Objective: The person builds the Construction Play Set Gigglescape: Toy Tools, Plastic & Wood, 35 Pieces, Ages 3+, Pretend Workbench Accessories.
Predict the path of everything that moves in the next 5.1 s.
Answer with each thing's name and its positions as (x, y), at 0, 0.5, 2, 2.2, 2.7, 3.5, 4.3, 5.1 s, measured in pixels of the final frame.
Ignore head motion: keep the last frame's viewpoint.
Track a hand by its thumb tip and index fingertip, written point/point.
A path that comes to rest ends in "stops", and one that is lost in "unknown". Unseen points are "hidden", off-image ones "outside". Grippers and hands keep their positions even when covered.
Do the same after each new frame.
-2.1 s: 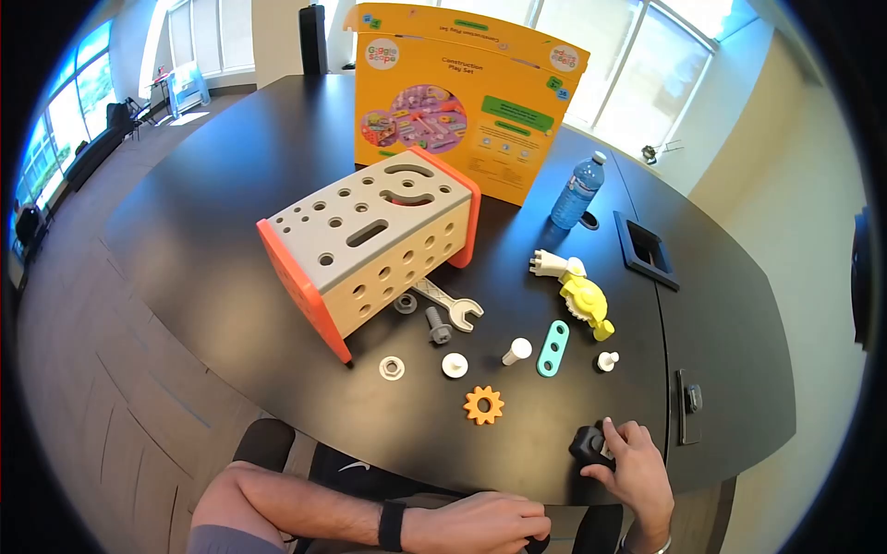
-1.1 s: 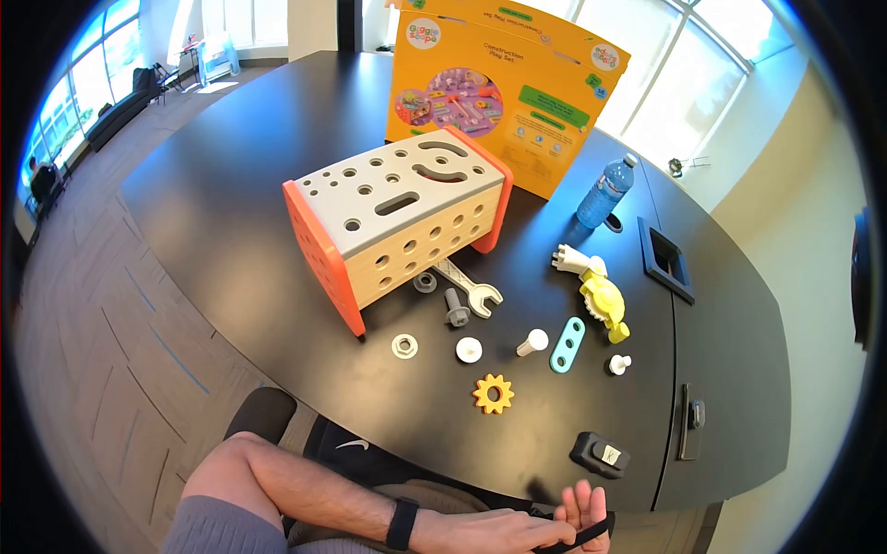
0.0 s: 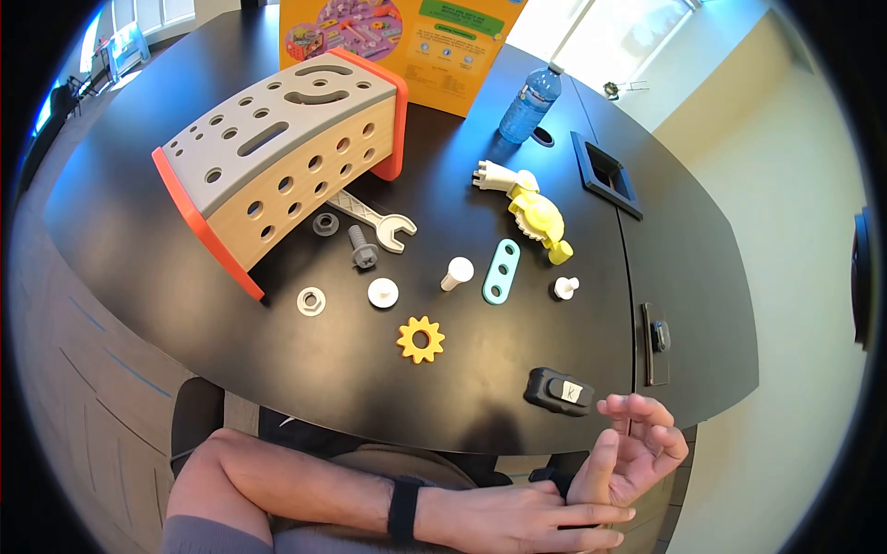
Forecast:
orange toy gear: (420, 339) (420, 339) (421, 330) (421, 329) (434, 330) (475, 334) (384, 222) (312, 203)
long white peg: (456, 273) (456, 273) (567, 333) (628, 370) (645, 358) (446, 276) (364, 188) (296, 194)
left hand: (556, 542)/(615, 541) (541, 448)/(581, 425) (426, 396)/(443, 373) (420, 387)/(422, 375) (415, 370)/(414, 362) (424, 366)/(466, 318) (204, 118)/(185, 109) (249, 191)/(246, 119)
right hand: (604, 433)/(657, 418) (663, 343)/(659, 339) (585, 349)/(602, 312) (622, 445)/(656, 376) (717, 379)/(674, 345) (404, 380)/(487, 251) (333, 253)/(379, 192) (271, 239)/(313, 193)

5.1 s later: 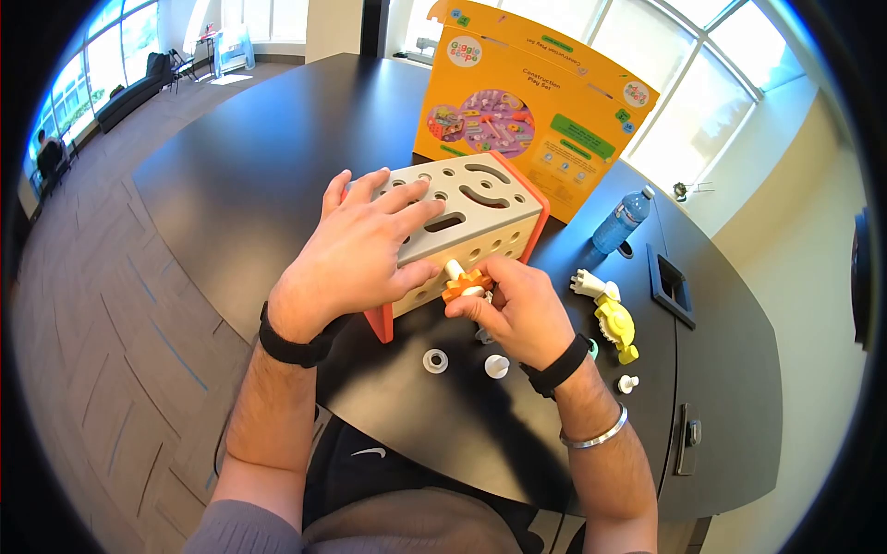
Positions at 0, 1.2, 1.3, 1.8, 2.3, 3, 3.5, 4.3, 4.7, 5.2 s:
orange toy gear: (467, 285) (448, 263) (450, 263) (452, 261) (452, 260) (472, 270) stops
gray toy bolt: (484, 335) (484, 335) (484, 335) (484, 335) (484, 335) (484, 335) (484, 335) (522, 287) (544, 259) (507, 262)
gray toy nut: (454, 299) (454, 299) (454, 299) (454, 299) (454, 299) (454, 299) (454, 299) hidden hidden (471, 289)
right hand: (442, 309)/(476, 280) (445, 309)/(451, 218) (447, 309)/(449, 217) (454, 292)/(451, 220) (438, 288)/(463, 218) (642, 328)/(644, 333) (555, 338)/(567, 320) (502, 332)/(496, 319) (552, 266)/(553, 252) (516, 265)/(518, 248)

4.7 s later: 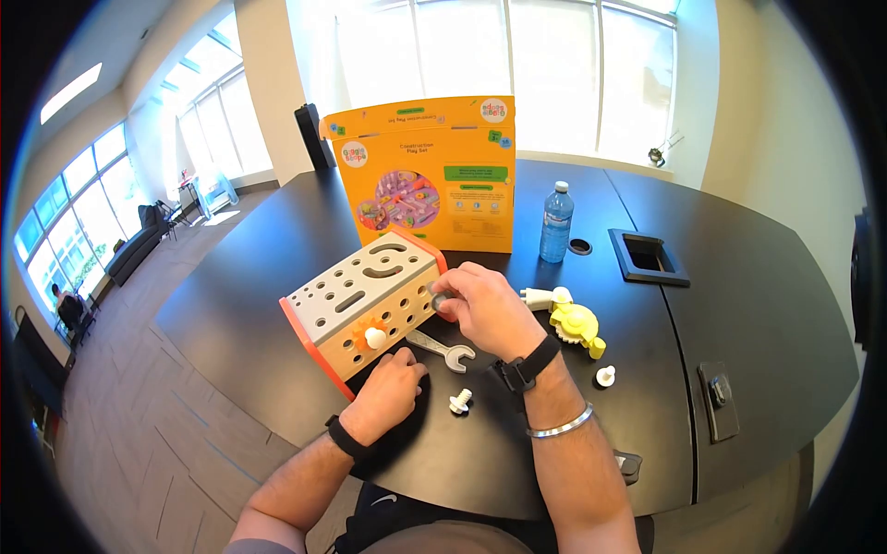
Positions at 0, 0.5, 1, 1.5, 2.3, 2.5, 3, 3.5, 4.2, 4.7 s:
wooden toy workbench with red ends: (366, 307) (366, 307) (364, 300) (359, 299) (362, 297) (359, 295) (298, 285) (259, 333) (283, 344) (280, 330)
orange toy gear: (370, 334) (370, 334) (370, 334) hidden hidden hidden (295, 331) (264, 391) hidden hidden
long white peg: (376, 338) (376, 338) (376, 338) hidden hidden hidden (290, 343) (259, 401) (265, 410) (271, 408)
gray toy bolt: (439, 301) (414, 314) (402, 302) hidden hidden hidden (280, 297) (236, 371) hidden hidden
gray toy nut: hidden (378, 344) (360, 333) (387, 310) (430, 275) (424, 272) (384, 307) (306, 373) (274, 366) (256, 362)
left hand: (416, 386)/(421, 371) (375, 357)/(382, 335) (347, 342)/(352, 320) (388, 322)/(384, 292) (404, 302)/(378, 269) (400, 307)/(375, 275) (282, 289)/(278, 267) (224, 363)/(226, 324) (235, 386)/(239, 340) (235, 379)/(233, 340)
right hand: (446, 304)/(441, 292) (419, 314)/(415, 300) (407, 305)/(414, 292) (396, 311)/(401, 292) (418, 285)/(425, 267) (411, 280)/(424, 263) (381, 315)/(391, 296) (305, 377)/(307, 355) (267, 336)/(258, 328) (267, 341)/(270, 351)

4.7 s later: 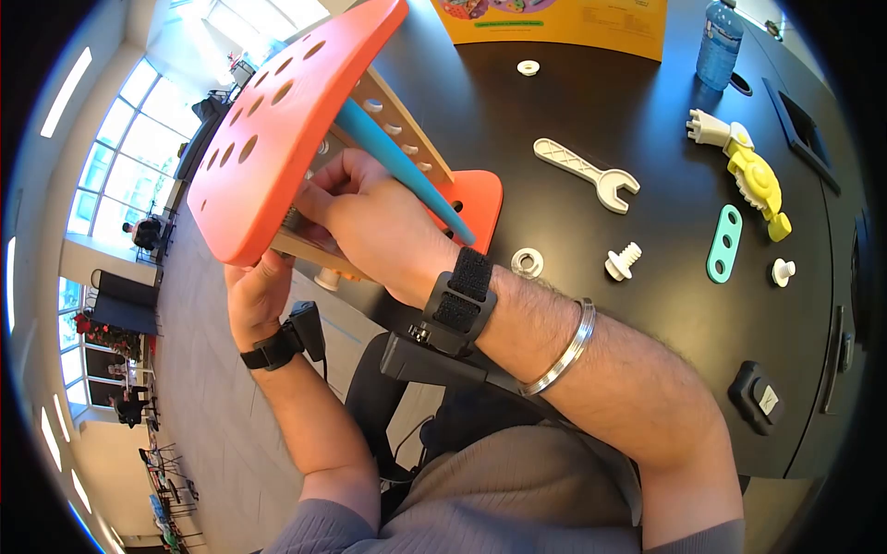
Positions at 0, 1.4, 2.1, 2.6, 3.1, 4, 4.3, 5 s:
wooden toy workbench with red ends: (340, 159) (347, 155) (342, 153) (327, 153) (327, 143) (301, 138) (283, 141) (285, 165)
orange toy gear: hidden hidden hidden hidden (328, 247) (295, 243) (284, 241) hidden
long white peg: (328, 278) (331, 279) (330, 278) (326, 275) (323, 264) (315, 251) (276, 259) hidden
gray toy bolt: hidden hidden hidden hidden hidden (279, 210) (251, 218) (270, 243)
left hand: (266, 252)/(267, 192) (294, 257)/(198, 167) (287, 259)/(195, 170) (288, 253)/(198, 168) (313, 234)/(211, 152) (322, 207)/(274, 171) (281, 225)/(244, 173) (254, 236)/(240, 185)
right hand: (297, 180)/(309, 195) (329, 132)/(314, 205) (281, 196)/(295, 227) (282, 207)/(300, 234) (335, 205)/(326, 193) (285, 210)/(251, 104) (288, 206)/(236, 121) (376, 240)/(378, 172)

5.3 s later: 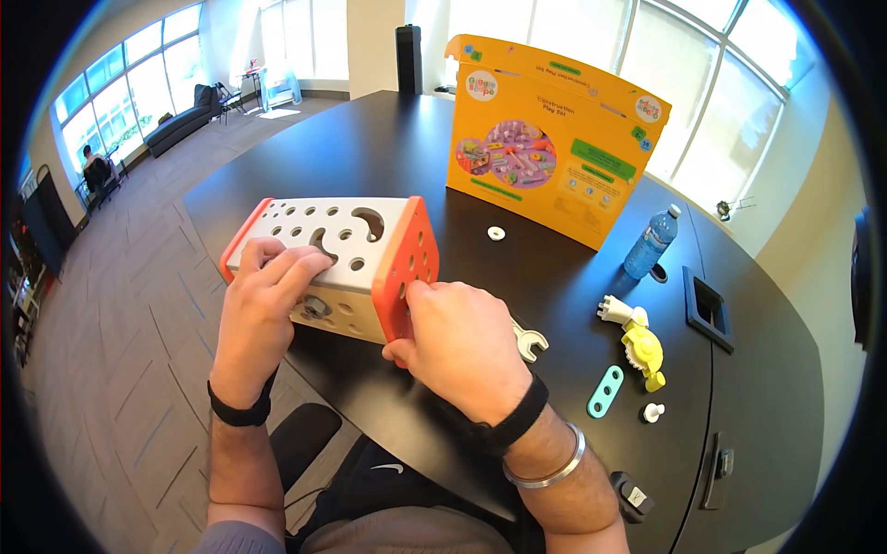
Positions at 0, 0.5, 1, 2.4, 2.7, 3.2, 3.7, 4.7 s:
wooden toy workbench with red ends: (333, 267) (351, 282) (386, 288) (416, 296) (417, 293) (418, 294) (418, 294) (426, 295)
gray toy bolt: (315, 306) (341, 319) (381, 324) (438, 342) stops
white threaded toy bolt: (529, 391) (529, 391) (529, 391) (506, 281) (515, 293) (509, 300) stops
left hand: (299, 286)/(322, 258) (332, 297)/(355, 273) (368, 303)/(403, 279) (337, 268)/(342, 240) (347, 281)/(344, 259) stops
right hand: (401, 344)/(425, 316) (502, 269)/(538, 248) (600, 343)/(618, 324) (517, 283)/(520, 256) (528, 292)/(523, 269) (516, 302)/(521, 287) (510, 302)/(521, 279) (506, 313)/(514, 279)

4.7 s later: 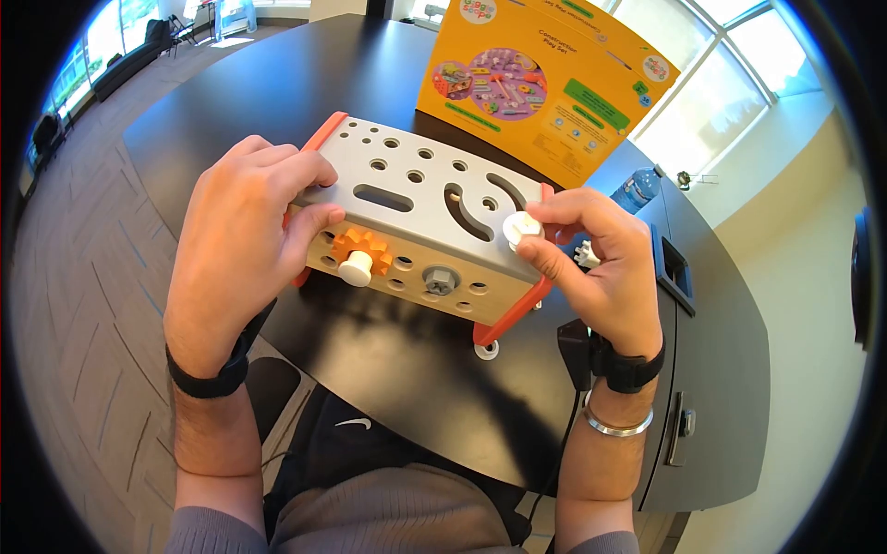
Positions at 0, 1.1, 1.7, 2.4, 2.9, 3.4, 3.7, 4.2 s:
right hand: (517, 251)/(529, 212) (514, 277)/(554, 231) (513, 281)/(549, 229) (510, 274)/(550, 234) (512, 267)/(526, 216) (511, 236)/(538, 230) stops

